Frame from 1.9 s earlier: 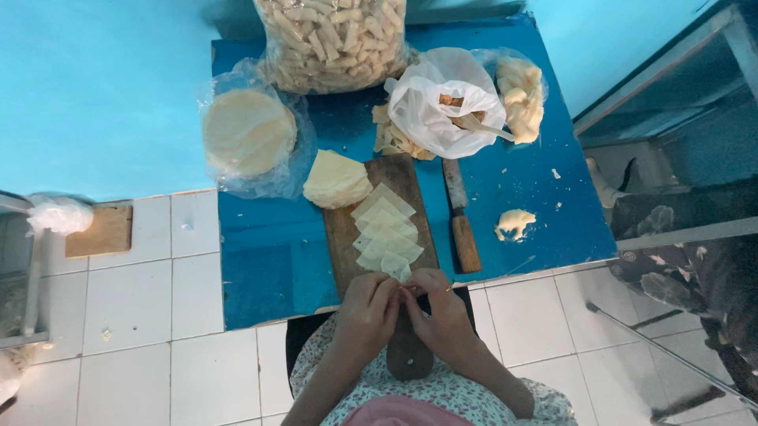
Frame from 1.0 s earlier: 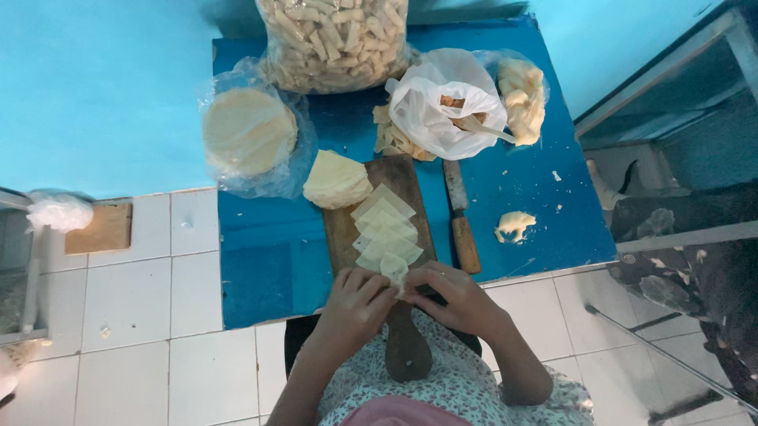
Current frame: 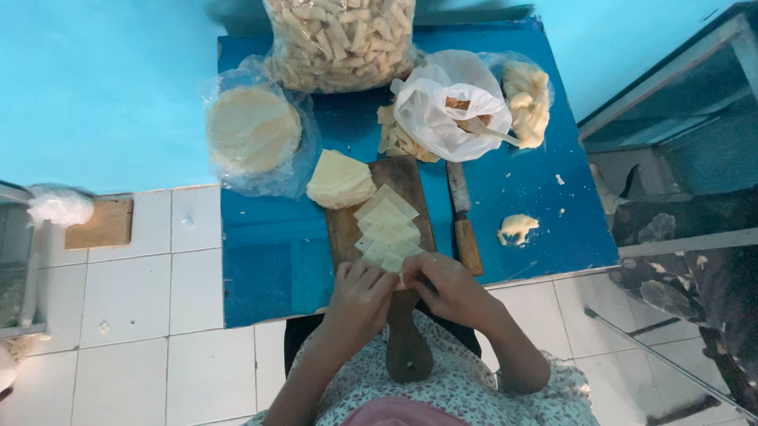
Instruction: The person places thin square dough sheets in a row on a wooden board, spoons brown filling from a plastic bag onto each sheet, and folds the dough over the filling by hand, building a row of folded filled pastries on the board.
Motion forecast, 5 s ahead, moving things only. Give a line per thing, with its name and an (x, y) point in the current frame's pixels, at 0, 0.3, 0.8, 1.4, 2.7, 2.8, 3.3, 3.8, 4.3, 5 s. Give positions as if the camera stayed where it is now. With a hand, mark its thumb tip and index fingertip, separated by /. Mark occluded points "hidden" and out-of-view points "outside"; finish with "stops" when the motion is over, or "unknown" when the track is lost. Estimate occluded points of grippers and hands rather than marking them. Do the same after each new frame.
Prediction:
thin dough sheet: (399, 278) (398, 277) (398, 276) (397, 272) (394, 266) (394, 265) (396, 262) (385, 253) (393, 257) outside
left hand: (388, 290)/(394, 279) (387, 288)/(392, 277) (390, 293)/(392, 282) (387, 282)/(391, 271) (388, 276)/(386, 270) (389, 276)/(387, 269) (386, 274)/(386, 264) (377, 269)/(374, 243) (391, 268)/(383, 241) (360, 279)/(347, 256)
right hand: (415, 287)/(410, 273) (412, 292)/(412, 276) (410, 289)/(408, 275) (413, 280)/(407, 260) (403, 278)/(402, 264) (403, 276)/(401, 262) (405, 280)/(406, 269) (402, 269)/(396, 252) (406, 259)/(418, 227) (419, 21)/outside

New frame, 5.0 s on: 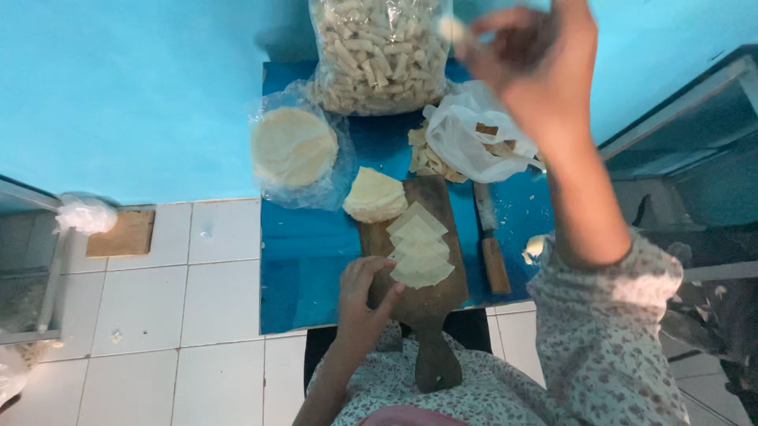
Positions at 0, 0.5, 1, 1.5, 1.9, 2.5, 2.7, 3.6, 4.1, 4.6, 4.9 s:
small plastic spoon: (516, 155) (516, 155) (528, 148) (523, 144) (540, 152) (455, 252) (450, 258) (546, 174) (520, 153) stops
left hand: (401, 285)/(391, 263) (401, 281)/(392, 260) (409, 277)/(400, 256) (408, 280)/(395, 263) (410, 278)/(398, 267) (409, 271)/(400, 256) (412, 272)/(403, 256) (419, 271)/(419, 260) stops
right hand: (477, 55)/(500, 25) (524, 120)/(538, 104) (526, 151)/(544, 141) (529, 146)/(543, 122) (566, 149)/(581, 131) (474, 247)/(476, 225) (472, 263)/(475, 244) (560, 179)/(584, 159) (470, 248)/(486, 222) (445, 270)/(462, 235) (432, 279)/(442, 260)

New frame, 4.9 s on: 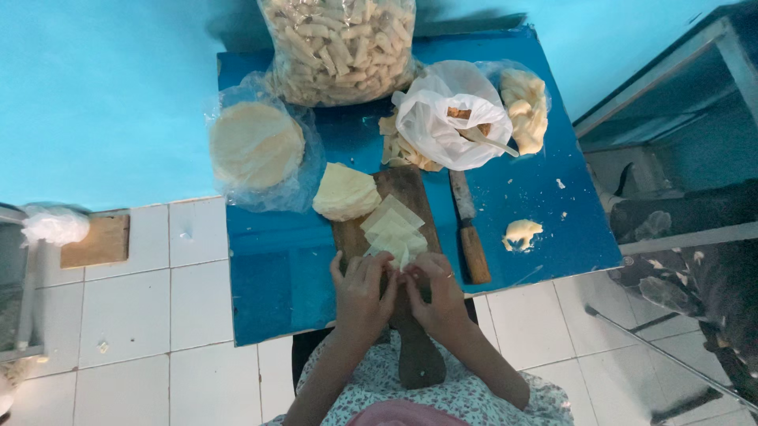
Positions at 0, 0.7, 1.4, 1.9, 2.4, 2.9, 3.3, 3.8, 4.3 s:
left hand: (393, 273)/(389, 257) (398, 293)/(397, 273) (391, 272)/(397, 265) (396, 275)/(392, 269) (386, 273)/(394, 266) (393, 265)/(391, 261) (391, 260)/(391, 257) stops
right hand: (408, 279)/(416, 261) (415, 281)/(412, 262) (416, 268)/(408, 248) (412, 272)/(406, 253) (413, 264)/(403, 245) (414, 262)/(398, 245) (410, 264)/(406, 250) (408, 260)/(402, 247) (415, 266)/(405, 250)

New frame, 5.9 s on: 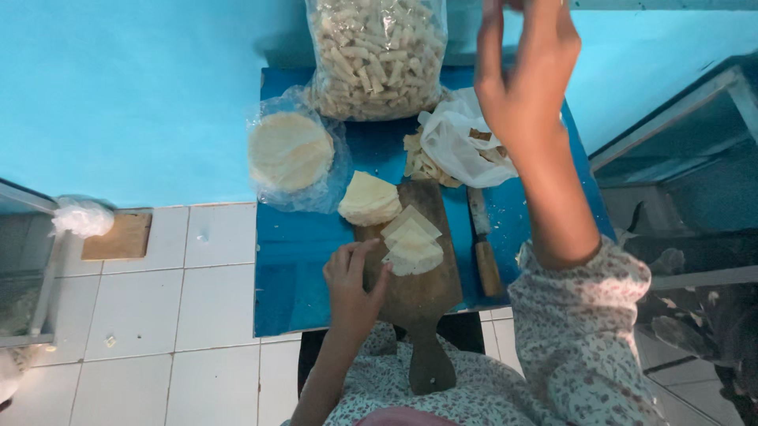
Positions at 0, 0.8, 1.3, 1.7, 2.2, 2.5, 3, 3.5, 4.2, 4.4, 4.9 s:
small plastic spoon: (495, 159) (510, 151) (526, 156) (535, 163) (532, 162) (485, 204) (437, 250) (451, 245) (520, 149) (523, 152) (452, 238)
left hand: (389, 267)/(377, 243) (397, 267)/(388, 243) (398, 273)/(382, 254) (402, 272)/(393, 262) (402, 268)/(395, 246) (401, 266)/(394, 244) (398, 260)/(390, 236) (404, 261)/(399, 239) (404, 262)/(400, 242) (403, 263)/(399, 241) (401, 259)/(395, 234)

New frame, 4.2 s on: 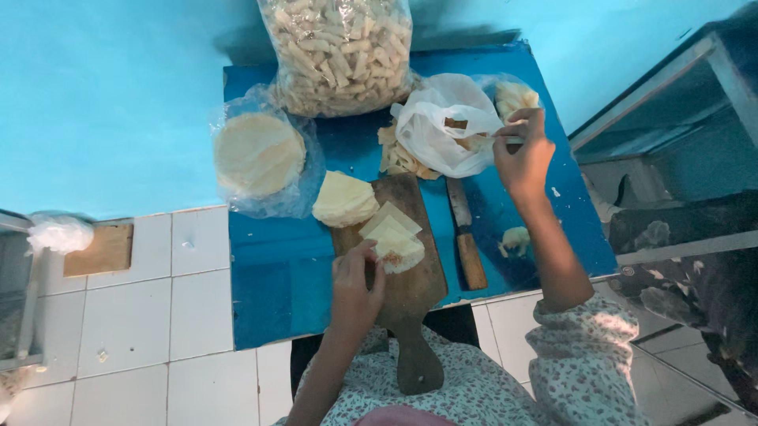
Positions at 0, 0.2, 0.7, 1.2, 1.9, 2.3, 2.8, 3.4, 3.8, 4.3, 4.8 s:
small plastic spoon: (494, 138) (498, 141) (430, 235) (416, 250) (481, 195) (493, 152) (485, 151) stops
left hand: (381, 266)/(375, 245) (380, 266)/(374, 244) (378, 262)/(369, 237) (380, 261)/(371, 237) (381, 259)/(373, 238) (387, 263)/(383, 239) (385, 265)/(387, 240) (385, 268)/(383, 237) (385, 267)/(382, 233) (389, 266)/(383, 230) (388, 268)/(387, 234)
right hand: (501, 136)/(515, 118) (517, 138)/(536, 120) (451, 230)/(463, 210) (442, 256)/(445, 249) (495, 206)/(513, 195) (505, 152)/(519, 131) (422, 258)/(435, 238) (415, 255)/(425, 238) (403, 260)/(418, 233) (397, 265)/(405, 243) (403, 270)/(408, 244)

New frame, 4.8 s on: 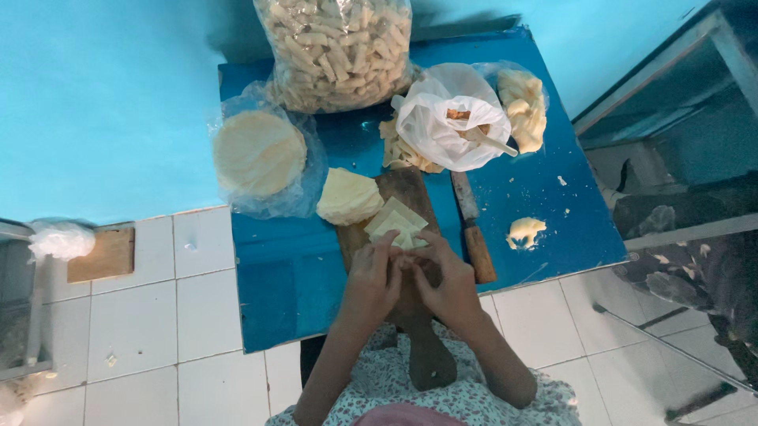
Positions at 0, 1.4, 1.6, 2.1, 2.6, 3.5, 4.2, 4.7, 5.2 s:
left hand: (397, 265)/(395, 231) (397, 261)/(400, 225) (397, 258)/(395, 218) (400, 256)/(396, 221) (405, 257)/(404, 231) (398, 254)/(400, 248) (395, 249)/(398, 242) (397, 245)/(396, 237) (395, 241)/(393, 235)
right hand: (413, 267)/(417, 240) (417, 258)/(405, 231) (415, 254)/(406, 229) (417, 260)/(415, 247) (417, 253)/(415, 229) (416, 249)/(416, 234) (413, 245)/(408, 234) stops

